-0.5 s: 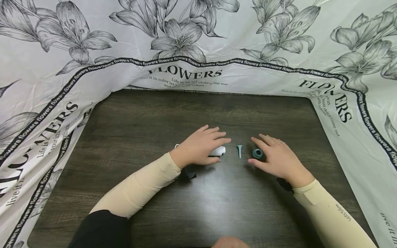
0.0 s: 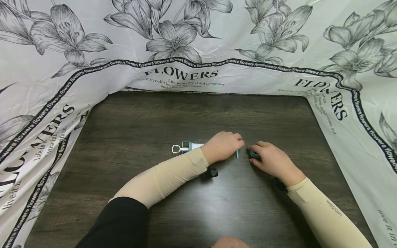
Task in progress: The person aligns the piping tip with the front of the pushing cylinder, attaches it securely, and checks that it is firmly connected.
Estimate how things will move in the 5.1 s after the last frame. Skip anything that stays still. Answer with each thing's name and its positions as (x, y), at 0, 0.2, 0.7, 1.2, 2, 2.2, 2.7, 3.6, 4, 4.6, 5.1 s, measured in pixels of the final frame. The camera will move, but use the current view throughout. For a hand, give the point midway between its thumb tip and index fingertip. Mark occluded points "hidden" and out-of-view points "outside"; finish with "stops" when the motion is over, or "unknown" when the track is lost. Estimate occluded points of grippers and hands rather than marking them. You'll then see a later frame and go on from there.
slender blue piping tip: (237, 153) (238, 153) (240, 158) (245, 152) (247, 149) (256, 151) (259, 151) (260, 149) (260, 150) (261, 148) (258, 146)
blue coupler ring: (254, 154) (254, 154) (256, 153) (257, 150) (254, 149) (253, 150) (254, 151) (253, 149) (253, 150) (254, 147) (250, 145)
left hand: (239, 147) (238, 149) (238, 153) (240, 151) (244, 151) (246, 153) (249, 156) (249, 154) (248, 155) (220, 139) (199, 148)
right hand: (248, 155) (249, 155) (252, 154) (253, 151) (252, 151) (251, 152) (252, 152) (254, 149) (255, 151) (257, 149) (254, 147)

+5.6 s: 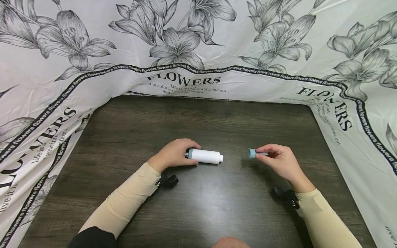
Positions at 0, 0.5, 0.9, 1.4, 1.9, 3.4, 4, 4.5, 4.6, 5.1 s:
white icing syringe cylinder with plunger: (202, 156) (205, 152) (211, 151) (215, 154) (217, 153) (215, 156) stops
slender blue piping tip: (260, 154) (257, 154) (254, 155) (253, 154) (253, 154) (252, 155) stops
blue coupler ring: (252, 153) (249, 154) (246, 154) (244, 154) stops
left hand: (197, 157) (202, 154) (207, 153) (211, 154) (214, 154) stops
right hand: (256, 155) (253, 156) (250, 155) (248, 155) (248, 155) (244, 154) (243, 156) (241, 156) (241, 155) (242, 152)

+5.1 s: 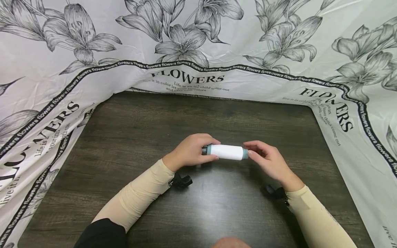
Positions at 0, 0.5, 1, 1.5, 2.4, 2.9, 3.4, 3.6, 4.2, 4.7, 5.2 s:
slender blue piping tip: (255, 155) (253, 155) (256, 156) (255, 156) (254, 157) (254, 156) (254, 157) (254, 157) (253, 156) (250, 154) (247, 158)
right hand: (245, 151) (243, 156) (243, 153) (243, 153) (242, 157) (243, 156) (242, 156) (241, 156) (241, 155) (239, 156) (235, 161)

